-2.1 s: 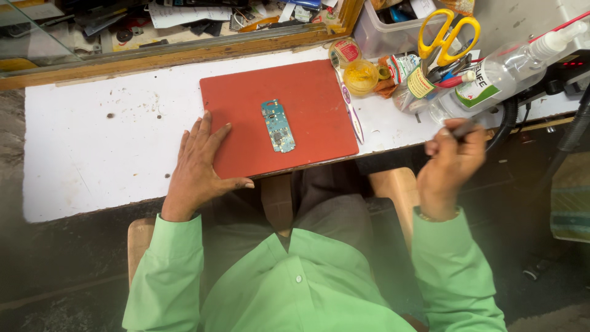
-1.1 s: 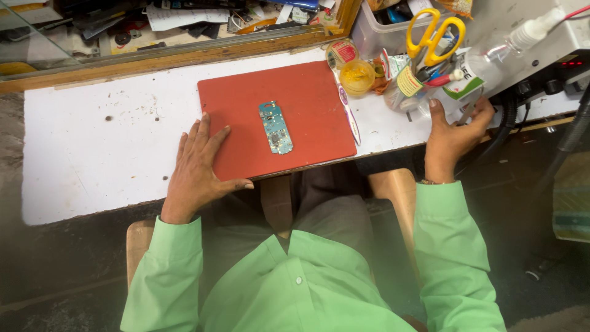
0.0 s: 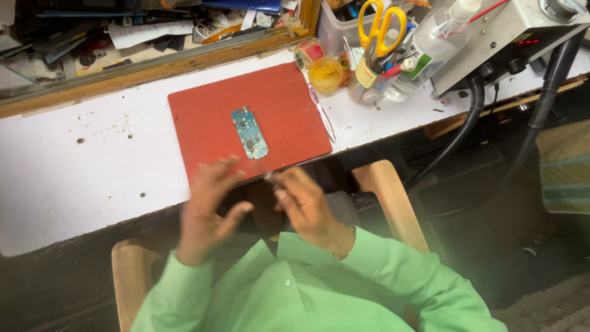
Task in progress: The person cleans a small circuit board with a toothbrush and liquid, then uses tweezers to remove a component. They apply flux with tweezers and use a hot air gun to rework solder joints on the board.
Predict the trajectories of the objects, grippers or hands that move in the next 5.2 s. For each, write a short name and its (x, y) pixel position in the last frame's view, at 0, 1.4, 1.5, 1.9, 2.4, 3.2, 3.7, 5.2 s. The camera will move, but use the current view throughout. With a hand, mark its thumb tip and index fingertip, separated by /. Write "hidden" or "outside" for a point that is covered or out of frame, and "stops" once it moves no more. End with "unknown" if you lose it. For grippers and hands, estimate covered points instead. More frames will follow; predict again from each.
curved metal tweezers: (277, 184) (148, 162) (147, 162) (145, 166) (144, 166) (146, 167) (145, 167) (150, 176)
left hand: (250, 204)/(238, 172) (155, 162)/(172, 166) (154, 162)/(172, 166) (152, 165)/(169, 168) (152, 166)/(168, 170) (154, 167)/(169, 170) (153, 167)/(169, 171) (158, 175)/(171, 178)
right hand: (281, 191)/(271, 176) (351, 171)/(352, 164) (350, 173)/(350, 166) (419, 146)/(423, 137) (464, 114)/(469, 106) (565, 5)/outside outside unknown

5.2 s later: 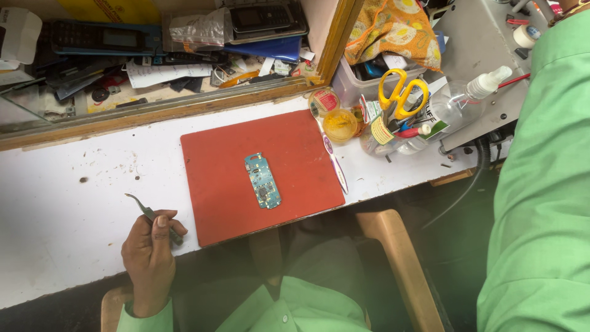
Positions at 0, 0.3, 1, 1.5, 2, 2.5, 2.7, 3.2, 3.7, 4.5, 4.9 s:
curved metal tweezers: (152, 216) (152, 215) (239, 260) (303, 278) (448, 213) (526, 203) (554, 199) (571, 157) (516, 184) (330, 275) (305, 293)
black hot air gun with hose: (556, 135) (556, 135) (556, 135) (556, 135) (556, 135) (556, 135) (556, 135) (560, 131) (492, 153) (187, 247) (107, 162)
left hand: (161, 215)/(174, 217) (161, 215)/(173, 215) (244, 260)/(252, 253) (310, 294)/(313, 264) (285, 280)/(288, 273) (246, 267)/(246, 262) (241, 270)/(241, 265) (237, 269)/(237, 264) (236, 270)/(235, 266) (282, 214)/(299, 184) (164, 145)/(109, 126)

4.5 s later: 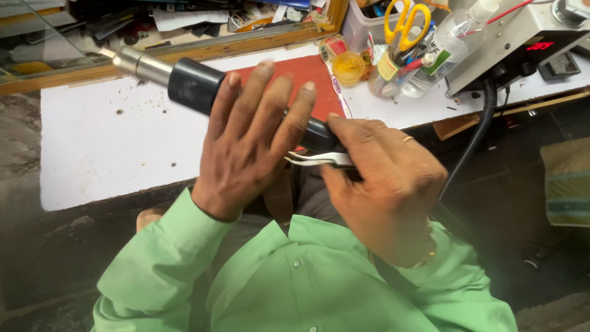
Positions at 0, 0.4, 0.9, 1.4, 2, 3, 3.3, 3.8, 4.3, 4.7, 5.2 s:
curved metal tweezers: (327, 160) (310, 210) (301, 239) (437, 252) (534, 147) (384, 86) (368, 85) (518, 167) (445, 180) (545, 127) hidden
black hot air gun with hose: (207, 90) (140, 66) (135, 109) (185, 141) (195, 146) (195, 141) (216, 147) (201, 145) (183, 157) (185, 151) (187, 153)
left hand: (288, 120)/(303, 85) (187, 57)/(142, 33) (71, 208)/(119, 129) (86, 228)/(141, 154) (118, 219)/(139, 160) (91, 208)/(164, 151) (124, 203)/(196, 156) (91, 202)/(169, 159) (49, 232)/(139, 172) (54, 224)/(145, 165) (59, 230)/(151, 171)
right hand: (325, 154)/(333, 114) (271, 309)/(249, 293) (306, 247)/(304, 239) (452, 260)/(446, 253) (529, 145)/(522, 135) (387, 112)/(393, 78) (379, 114)/(375, 77) (507, 183)/(512, 178) (434, 190)/(427, 184) (518, 129)/(519, 122) (508, 76)/(498, 91)

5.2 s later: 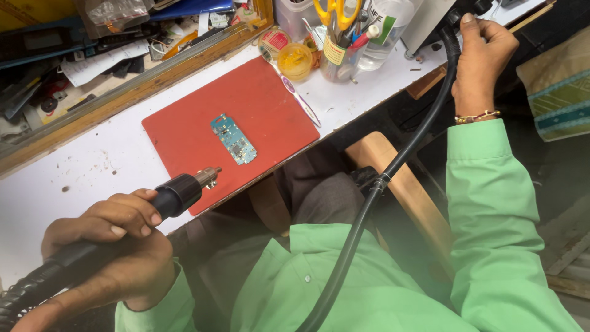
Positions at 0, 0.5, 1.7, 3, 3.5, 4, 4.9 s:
curved metal tweezers: hidden hidden (302, 155) (301, 133) (297, 133) (290, 131) (286, 133)
black hot air gun with hose: (152, 210) (156, 210) (149, 209) (157, 186) (163, 186) (160, 187) (157, 186)
left hand: outside/(119, 242) (38, 331)/(123, 235) (45, 321)/(130, 228) (89, 264)/(158, 183) (95, 266)/(165, 184) (96, 264)/(167, 184) (102, 251)/(166, 183)
right hand: (466, 15)/(460, 33) (462, 10)/(459, 23) (307, 166)/(305, 148) (291, 138)/(293, 127) (289, 139)/(290, 128) (287, 138)/(284, 127) (286, 141)/(281, 130)

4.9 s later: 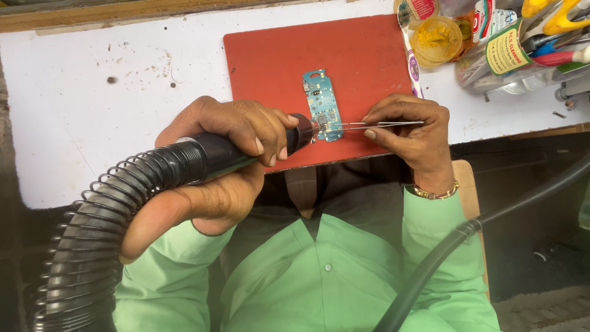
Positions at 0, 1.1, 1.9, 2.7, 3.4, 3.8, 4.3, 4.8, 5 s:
curved metal tweezers: (373, 124) (373, 125) (372, 126) (389, 111) stops
black hot air gun with hose: (244, 148) (250, 145) (251, 148) (253, 147) (254, 144) (254, 145) (255, 143) (250, 142) (246, 144)
left hand: (164, 217)/(247, 142) (157, 215)/(248, 144) (148, 225)/(246, 144) (167, 223)/(253, 143) (170, 219)/(258, 137) (162, 220)/(256, 139) (162, 211)/(258, 135) (153, 211)/(255, 136) (151, 218)/(252, 136)
right hand: (367, 133)/(370, 119) (367, 132)/(369, 119) (365, 132)/(368, 120) (382, 116)/(392, 103) stops

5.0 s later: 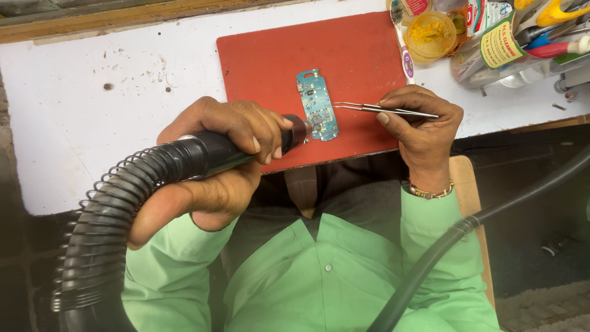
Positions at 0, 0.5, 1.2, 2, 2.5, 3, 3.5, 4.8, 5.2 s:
curved metal tweezers: (385, 110) (386, 110) (382, 113) (369, 122) (367, 123) stops
left hand: (144, 222)/(245, 138) (146, 216)/(245, 140) (142, 217)/(241, 142) (137, 223)/(236, 145) (156, 220)/(245, 145) (163, 216)/(245, 143) (158, 216)/(244, 143) (152, 219)/(244, 144) (162, 214)/(245, 144)
right hand: (377, 115)/(387, 100) (376, 115)/(387, 100) (373, 117)/(382, 105) (363, 128)/(368, 116) (362, 130)/(365, 117) stops

